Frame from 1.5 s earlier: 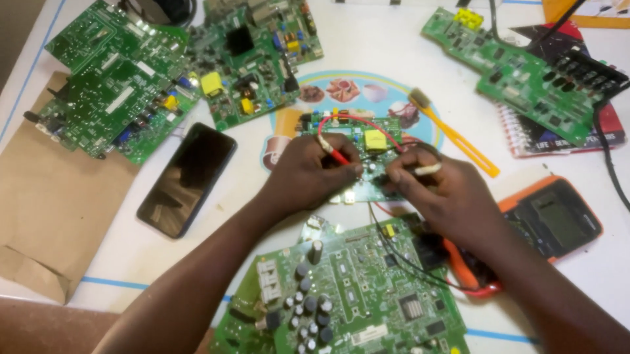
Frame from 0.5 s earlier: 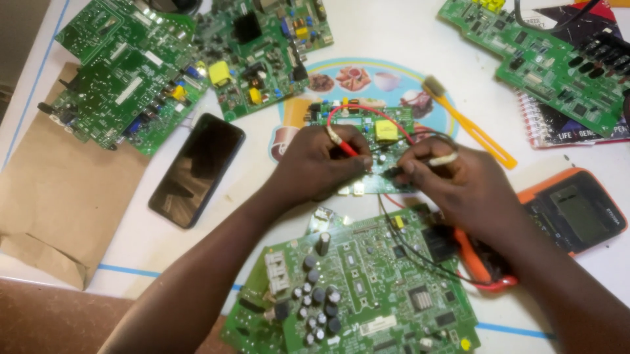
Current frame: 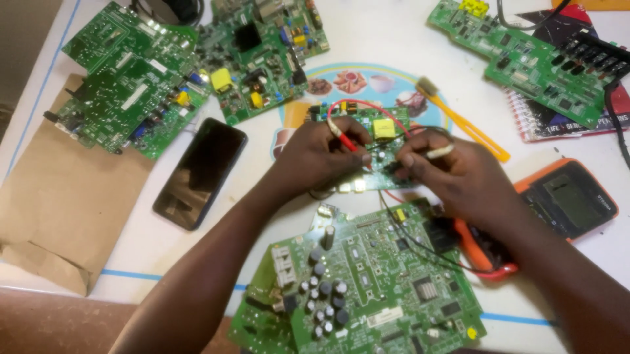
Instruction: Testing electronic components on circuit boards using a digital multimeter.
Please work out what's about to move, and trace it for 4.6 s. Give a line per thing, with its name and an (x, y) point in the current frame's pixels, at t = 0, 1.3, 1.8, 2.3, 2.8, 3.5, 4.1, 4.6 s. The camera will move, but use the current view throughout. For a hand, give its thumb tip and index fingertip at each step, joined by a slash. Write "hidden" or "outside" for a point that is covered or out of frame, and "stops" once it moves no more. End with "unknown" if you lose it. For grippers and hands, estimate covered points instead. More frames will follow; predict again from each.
red multimeter probe: (346, 142) (395, 171) (395, 254) (408, 160) (402, 145) (387, 167) (352, 153) (358, 165)
black multimeter probe: (415, 159) (426, 171) (426, 257) (439, 163) (428, 152) (421, 173) (432, 167) (428, 183)
right hand: (405, 159)/(399, 161) (411, 189)/(404, 178) (413, 265)/(404, 254) (424, 179)/(417, 170) (423, 165)/(415, 167) (402, 186)/(402, 172) (423, 171)/(419, 172) (403, 194)/(408, 180)

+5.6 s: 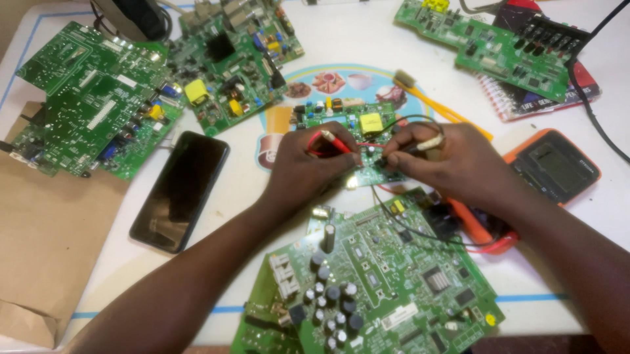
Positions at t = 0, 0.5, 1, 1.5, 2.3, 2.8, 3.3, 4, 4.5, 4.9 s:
red multimeter probe: (340, 146) (338, 149) (339, 150) (340, 151) (339, 150) (340, 150) (341, 154) (346, 158) stops
black multimeter probe: (411, 150) (411, 151) (411, 161) (411, 165) (413, 162) (411, 165) (418, 166) stops
left hand: (358, 162)/(362, 153) (355, 162)/(361, 155) (357, 164)/(362, 158) (360, 170)/(364, 162) (358, 165)/(361, 158) (356, 163)/(360, 154) (361, 175)/(363, 165) (369, 174)/(363, 172) stops
right hand: (388, 165)/(391, 155) (387, 167)/(390, 158) (388, 175)/(392, 168) (388, 174)/(390, 164) (390, 171)/(391, 162) (389, 175)/(391, 165) (393, 176)/(398, 170) (399, 171)/(393, 183) (399, 168)/(398, 180) (398, 167)/(394, 175)

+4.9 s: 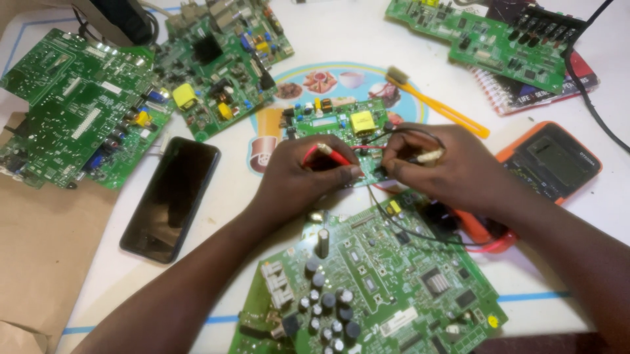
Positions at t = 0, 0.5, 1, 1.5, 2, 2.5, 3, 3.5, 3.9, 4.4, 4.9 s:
red multimeter probe: (339, 157) (327, 152) (326, 150) (327, 149) (334, 147) (345, 152) (346, 156) (346, 155) (337, 150) (344, 154) (344, 153)
black multimeter probe: (412, 161) (404, 166) (402, 168) (400, 167) (399, 168) (399, 168) (400, 167) (400, 166) (401, 164) (401, 167) (400, 170)
left hand: (360, 173)/(356, 170) (348, 169)/(345, 166) (343, 171)/(342, 166) (345, 170)/(343, 165) (353, 164)/(351, 164) (357, 167)/(364, 154) (360, 169)/(367, 155) (357, 170)/(358, 166) (357, 166)/(359, 164) (359, 168)/(365, 156) (358, 168)/(363, 159)
right hand: (391, 165)/(387, 173) (382, 174)/(378, 176) (378, 174)/(375, 177) (378, 176)/(375, 174) (376, 177)/(374, 176) (376, 178)/(376, 176) (378, 176)/(377, 176) (377, 179)/(375, 178) (380, 174)/(378, 175) (379, 176)/(377, 178) (378, 180)/(375, 183)

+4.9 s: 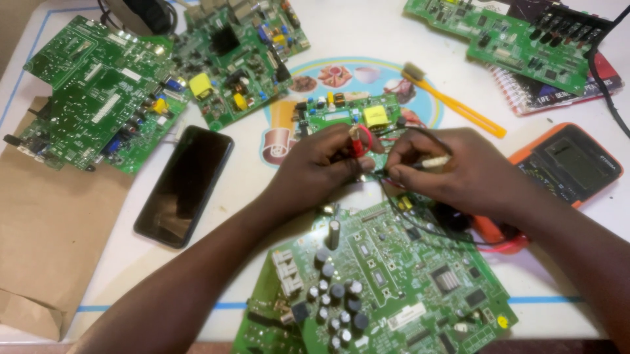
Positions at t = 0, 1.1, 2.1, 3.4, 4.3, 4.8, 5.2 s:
red multimeter probe: (358, 147) (348, 136) (347, 142) (338, 142) (338, 141) (339, 141) (309, 115)
black multimeter probe: (414, 166) (418, 158) (424, 144) (415, 148) (408, 155) (417, 142) (469, 119)
left hand: (372, 162)/(377, 153) (367, 152)/(371, 146) (367, 160)/(367, 161) (354, 161)/(358, 157) (358, 156)/(361, 156) (357, 159)/(363, 156) (309, 108)/(320, 109)
right hand: (392, 175)/(388, 179) (396, 165)/(394, 171) (405, 155)/(390, 154) (399, 152)/(393, 163) (395, 159)/(386, 161) (403, 145)/(388, 143) (451, 92)/(452, 131)

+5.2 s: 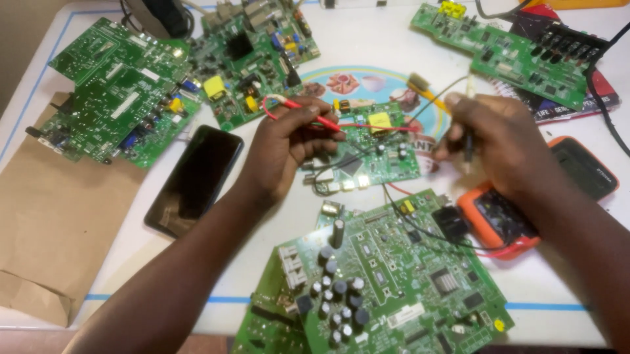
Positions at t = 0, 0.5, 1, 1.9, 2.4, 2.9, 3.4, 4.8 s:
red multimeter probe: (317, 118) (296, 113) (310, 142) (289, 104) (304, 136) (314, 146) (303, 110) (305, 121)
black multimeter probe: (469, 128) (441, 138) (451, 125) (468, 89) (454, 107) (464, 102) (468, 101) (469, 111)
small green circuit board with yellow transformer: (361, 147) (362, 146) (363, 142) (362, 126) (383, 144) (392, 150) (396, 149) (398, 147)
left hand: (317, 112)/(327, 112) (312, 128)/(315, 107) (326, 146)/(346, 148) (320, 115)/(314, 88) (341, 138)/(356, 106) (333, 171)/(352, 134) (329, 127)/(333, 105) (333, 127)/(352, 105)
right hand: (453, 101)/(452, 138) (423, 135)/(405, 117) (435, 127)/(427, 112) (452, 98)/(439, 100) (437, 117)/(416, 82) (448, 109)/(424, 81) (449, 107)/(436, 108) (450, 115)/(437, 101)

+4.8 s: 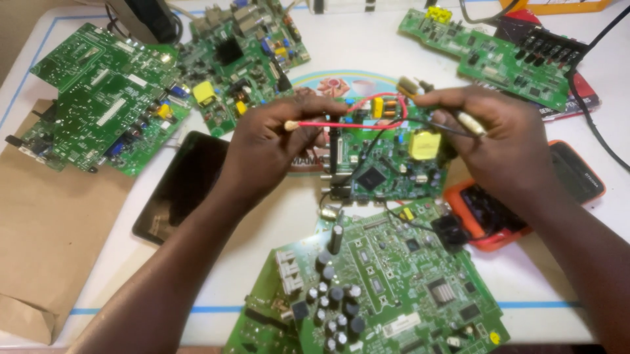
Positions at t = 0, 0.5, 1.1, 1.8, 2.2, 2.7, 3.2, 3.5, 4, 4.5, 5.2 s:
red multimeter probe: (293, 126) (307, 138) (314, 142) (284, 142) (292, 163) (290, 164) (295, 151) (285, 150) (318, 154) (346, 176) (353, 176)
black multimeter probe: (456, 114) (456, 116) (456, 120) (447, 111) (447, 104) (432, 114) (436, 127) (426, 132) (416, 147) (419, 148) (422, 146)
small green circuit board with yellow transformer: (387, 150) (387, 148) (385, 152) (387, 152) (390, 146) (388, 155) (384, 157) (384, 157) (384, 157) (384, 158) (374, 153)
left hand: (322, 132)/(340, 109) (333, 137)/(342, 108) (347, 151)/(364, 117) (324, 165)/(328, 187) (297, 179)/(312, 199) (278, 178)/(315, 187) (317, 157)/(330, 172) (299, 147)/(303, 157) (351, 147)/(361, 145) (367, 186)/(367, 179) (374, 185)/(377, 177)
right hand: (437, 118)/(424, 105) (437, 116)/(424, 105) (433, 119)/(420, 106) (465, 132)/(416, 117) (443, 117)/(419, 112) (451, 131)/(403, 110) (426, 125)/(415, 146) (420, 130)/(410, 141) (405, 145)/(408, 168) (406, 147)/(406, 167) (407, 148)/(411, 163)

